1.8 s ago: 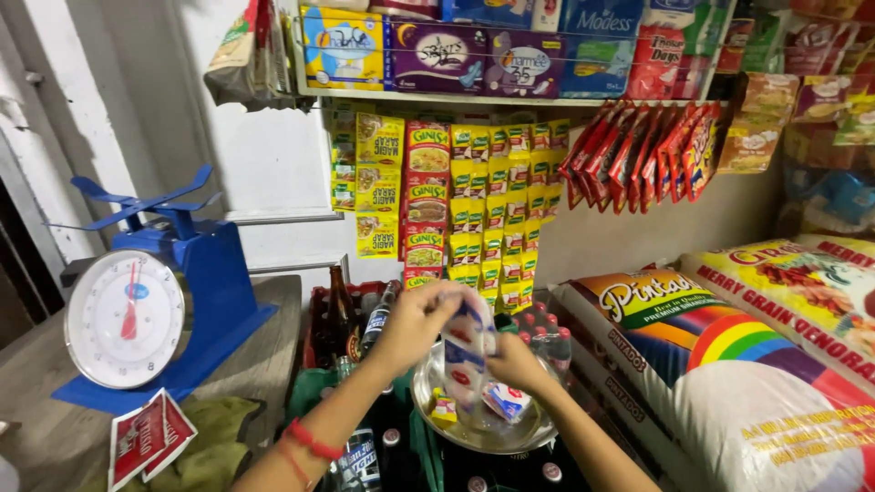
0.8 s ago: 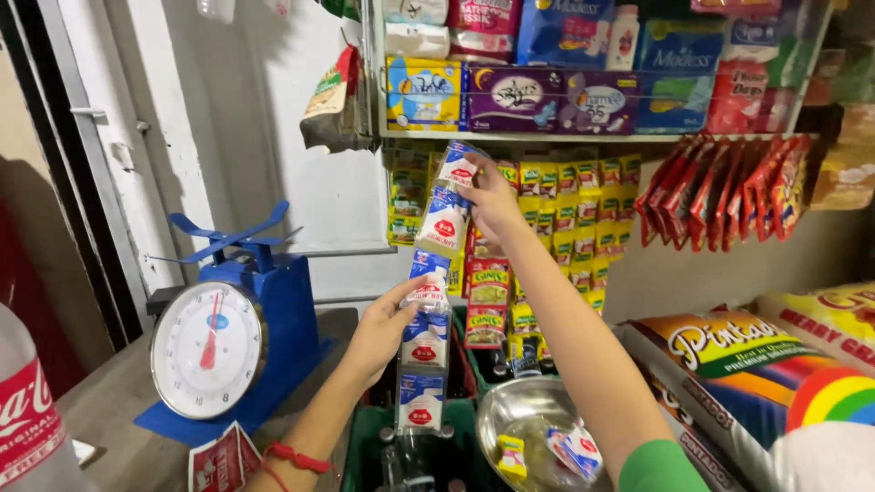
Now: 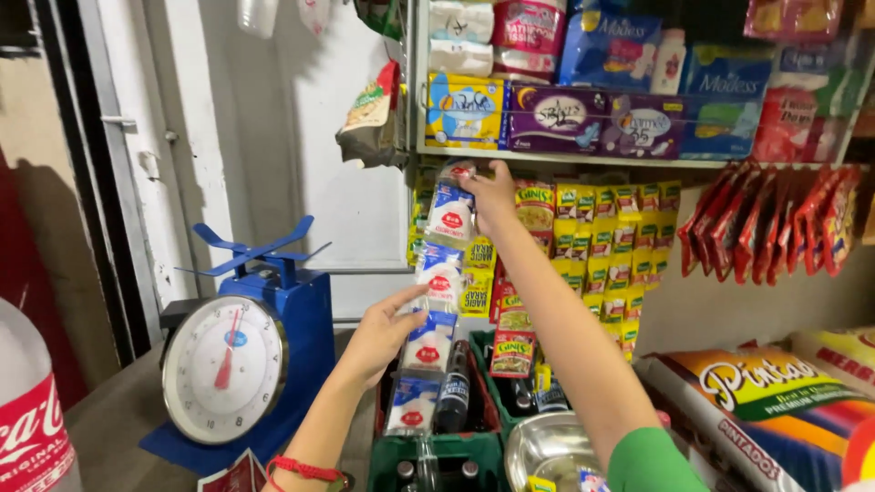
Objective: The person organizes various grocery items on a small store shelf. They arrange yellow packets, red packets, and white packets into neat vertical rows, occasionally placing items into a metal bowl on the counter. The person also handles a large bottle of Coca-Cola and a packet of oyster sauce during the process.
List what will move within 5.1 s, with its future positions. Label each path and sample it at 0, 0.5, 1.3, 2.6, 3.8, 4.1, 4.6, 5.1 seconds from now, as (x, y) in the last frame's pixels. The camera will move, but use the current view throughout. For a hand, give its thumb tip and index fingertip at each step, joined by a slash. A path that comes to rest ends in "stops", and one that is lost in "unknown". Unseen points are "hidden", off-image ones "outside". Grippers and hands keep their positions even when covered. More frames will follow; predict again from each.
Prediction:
long strip of white-and-blue Ajinomoto sachets: (437, 291) (417, 288) (418, 288) (439, 239) (437, 225) (434, 238) (431, 236) (434, 230)
left hand: (428, 317)/(431, 280) (419, 298)/(417, 261) (416, 303)/(416, 266) (414, 295)/(412, 264) (403, 290)/(405, 273) (406, 290)/(408, 274) (399, 293)/(404, 278) (407, 299)/(408, 282)
right hand: (454, 178)/(482, 159) (433, 199)/(448, 170) (440, 215)/(448, 190) (459, 193)/(464, 177) (457, 165)/(464, 156) (451, 191)/(459, 183) (457, 229)/(449, 217) (509, 304)/(499, 293)

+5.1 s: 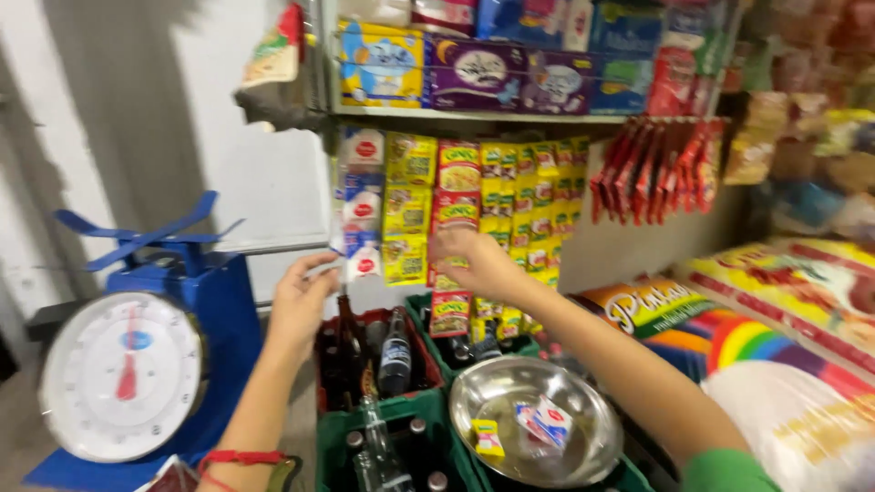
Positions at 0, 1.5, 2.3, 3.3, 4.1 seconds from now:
short strip of white-and-blue Ajinomoto sachets: (544, 422) (459, 374) (388, 265) (352, 146) (347, 155)
left hand: (334, 274)/(333, 256) (445, 346)/(436, 313) (361, 257)/(352, 254) (311, 250)/(306, 232) (313, 253)/(316, 240)
right hand: (439, 268)/(429, 258) (466, 341)/(461, 325) (403, 268)/(400, 235) (377, 149)/(379, 121) (344, 165)/(366, 122)

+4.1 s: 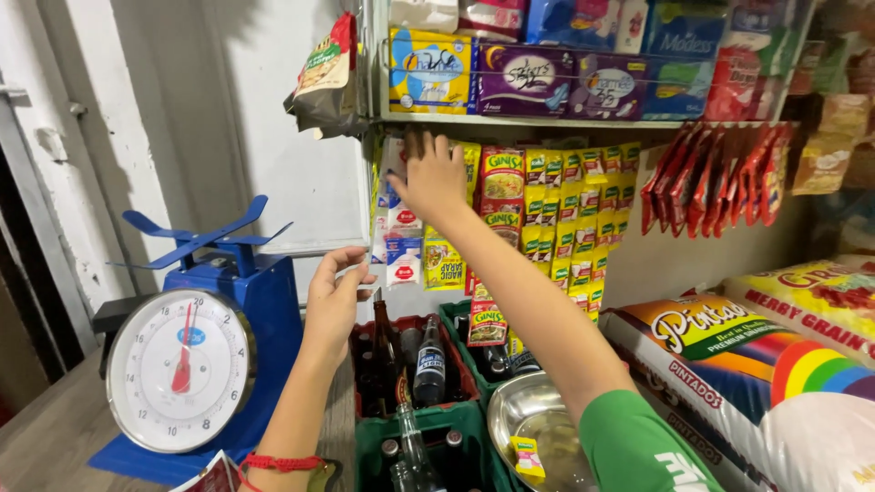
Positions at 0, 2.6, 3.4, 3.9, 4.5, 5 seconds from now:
short strip of white-and-blue Ajinomoto sachets: (395, 171) (462, 183) stops
red oyster sauce packets: (209, 477) (209, 477) (209, 477) (209, 477) (270, 479) (484, 431)
left hand: (361, 266)/(364, 254) (476, 293)/(457, 288) (452, 365)/(440, 386) (181, 468)/(141, 487) (285, 422)/(263, 410) (477, 383)/(471, 372)
right hand: (389, 179)/(412, 137) (770, 478)/(741, 460) unknown

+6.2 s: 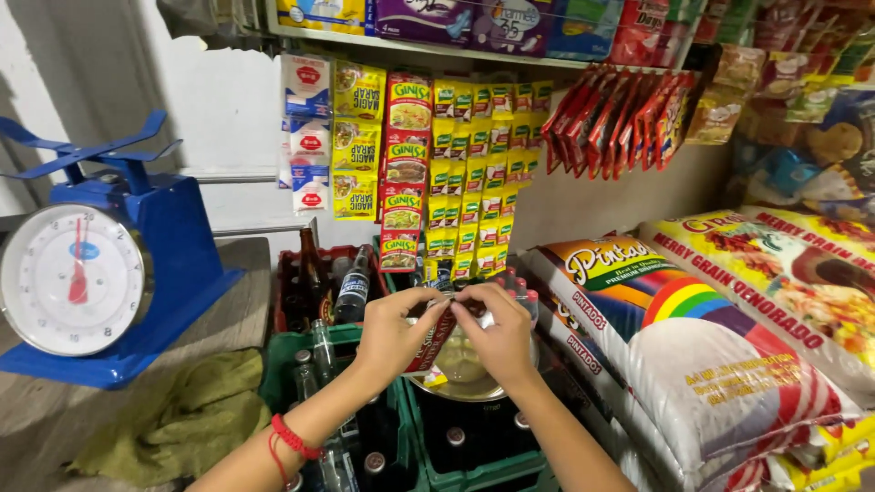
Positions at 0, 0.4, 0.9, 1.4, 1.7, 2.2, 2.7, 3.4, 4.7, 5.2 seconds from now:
red oyster sauce packets: (431, 338) (428, 339) (402, 315) (420, 334) (427, 336) (444, 342) (448, 346) (449, 346) (490, 339) (470, 352)
small yellow Knorr packet: (435, 377) (435, 377) (435, 377) (435, 377) (435, 377) (435, 377) (435, 377) hidden (472, 341) (468, 339)
left hand: (442, 304)/(448, 295) (440, 306)/(445, 299) (406, 278)/(408, 274) (424, 298)/(426, 295) (432, 303)/(435, 295) (437, 309)/(449, 295) (442, 310)/(451, 290) (444, 308)/(455, 294) (462, 329)/(462, 323) (465, 324)/(458, 313)
right hand: (452, 304)/(455, 299) (447, 309)/(453, 307) (457, 312)/(464, 309) (454, 307)/(452, 296) (448, 305)/(451, 294) (459, 305)/(461, 303) (463, 303)/(460, 310) (459, 305)/(462, 302) (496, 311)/(497, 307) (486, 320)/(484, 320)

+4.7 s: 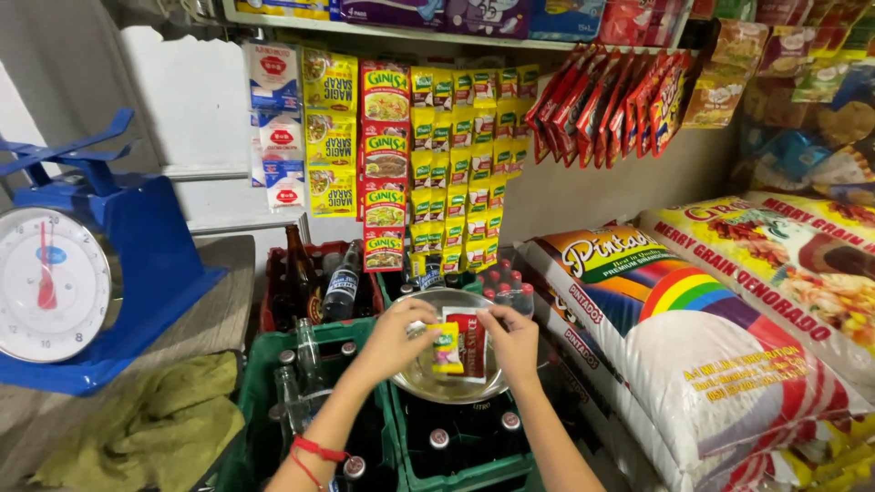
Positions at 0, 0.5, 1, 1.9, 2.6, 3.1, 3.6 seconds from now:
red oyster sauce packets: (466, 344) (444, 359) stops
small yellow Knorr packet: (446, 347) (428, 330) (422, 328) (413, 328) (403, 329) (398, 329) (391, 326)
right hand: (473, 314)/(475, 309) (463, 324)/(461, 324) (465, 332)/(463, 331) (451, 332)/(455, 332) (475, 323)/(470, 311) (452, 345)/(450, 344) (450, 346)/(449, 340)

